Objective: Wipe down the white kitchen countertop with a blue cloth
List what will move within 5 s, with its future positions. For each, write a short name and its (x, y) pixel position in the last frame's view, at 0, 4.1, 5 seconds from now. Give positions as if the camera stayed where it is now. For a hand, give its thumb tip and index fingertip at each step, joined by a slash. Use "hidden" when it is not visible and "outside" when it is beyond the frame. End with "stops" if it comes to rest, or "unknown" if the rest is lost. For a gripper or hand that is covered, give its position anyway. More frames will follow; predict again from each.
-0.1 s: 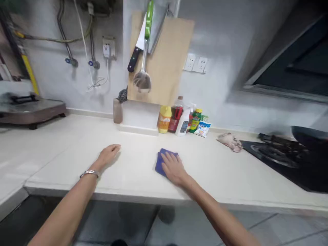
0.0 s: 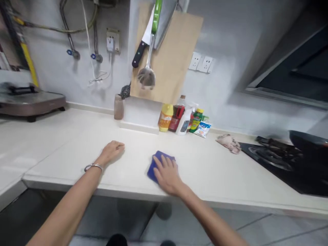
blue cloth: (160, 167) (189, 141) (193, 172)
right hand: (153, 169)/(154, 157) (180, 143)/(185, 138) (195, 181)/(187, 169)

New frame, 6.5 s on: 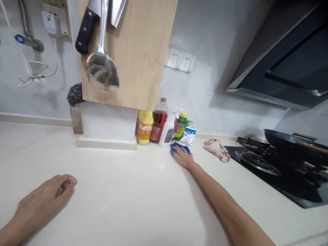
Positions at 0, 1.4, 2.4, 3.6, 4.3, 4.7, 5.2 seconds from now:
blue cloth: (180, 150) (150, 157) (231, 189) (67, 190) (110, 158) (146, 158) (179, 189)
left hand: (71, 182)/(72, 186) (64, 190)/(72, 188) (62, 190)/(71, 188) (42, 173)/(58, 171) (46, 183)/(57, 186) (47, 183)/(56, 188) (48, 185)/(59, 185)
right hand: (174, 153)/(174, 147) (144, 164)/(145, 154) (223, 192)/(221, 181) (40, 217)/(55, 186) (101, 167)/(106, 155) (139, 165)/(142, 155) (175, 204)/(172, 184)

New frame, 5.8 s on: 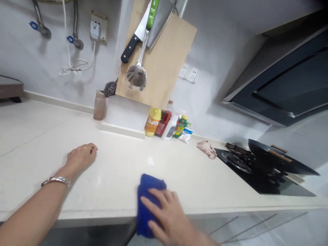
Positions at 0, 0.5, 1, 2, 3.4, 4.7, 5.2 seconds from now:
blue cloth: (151, 203) (103, 174) (132, 148) (146, 158) (85, 128) (56, 149) (75, 153)
left hand: (95, 150)/(96, 151) (98, 146)/(96, 151) (96, 146)/(97, 152) (158, 169)/(152, 156) (96, 133)/(94, 127) (76, 156)/(70, 145) (88, 163)/(85, 150)
right hand: (149, 225)/(141, 199) (95, 182)/(94, 166) (126, 147)/(127, 141) (167, 151)/(162, 152) (141, 162)/(141, 168) unknown

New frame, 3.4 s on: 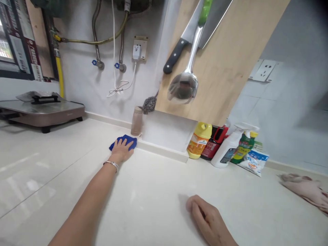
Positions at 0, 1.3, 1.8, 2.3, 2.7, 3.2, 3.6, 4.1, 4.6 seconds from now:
blue cloth: (124, 143) (98, 169) (113, 176) (111, 177) (77, 169) (31, 154) (4, 166) (5, 203) (99, 238)
left hand: (133, 149)/(132, 142) (114, 179)/(110, 163) (124, 191)/(123, 172) (126, 190)/(123, 172) (90, 179)/(91, 164) (51, 158)/(48, 149) (35, 165)/(19, 157) (47, 198)/(22, 188) outside/(116, 223)

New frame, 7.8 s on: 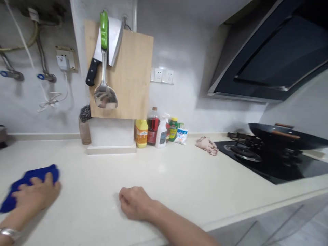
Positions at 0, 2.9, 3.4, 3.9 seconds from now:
blue cloth: (31, 184) outside (25, 214) (74, 210)
left hand: (58, 177)/(51, 174) outside (47, 222)/(42, 203) (79, 231)/(87, 204)

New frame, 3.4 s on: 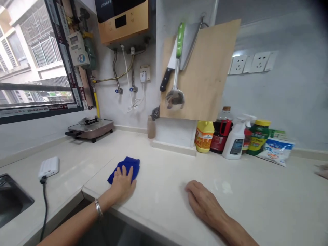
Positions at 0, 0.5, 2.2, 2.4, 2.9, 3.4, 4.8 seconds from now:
blue cloth: (125, 170) (148, 181) (110, 144) (108, 148) (141, 162) (214, 205) outside
left hand: (134, 180)/(130, 168) (151, 197)/(155, 181) (118, 145)/(115, 141) (117, 149)/(113, 145) (148, 170)/(148, 160) (232, 239)/(238, 223) (199, 185)/(197, 192)
right hand: (192, 193)/(187, 194) (196, 191)/(190, 191) (193, 189)/(189, 190) (194, 189)/(189, 190) (194, 188)/(188, 185) (216, 193)/(209, 184) outside

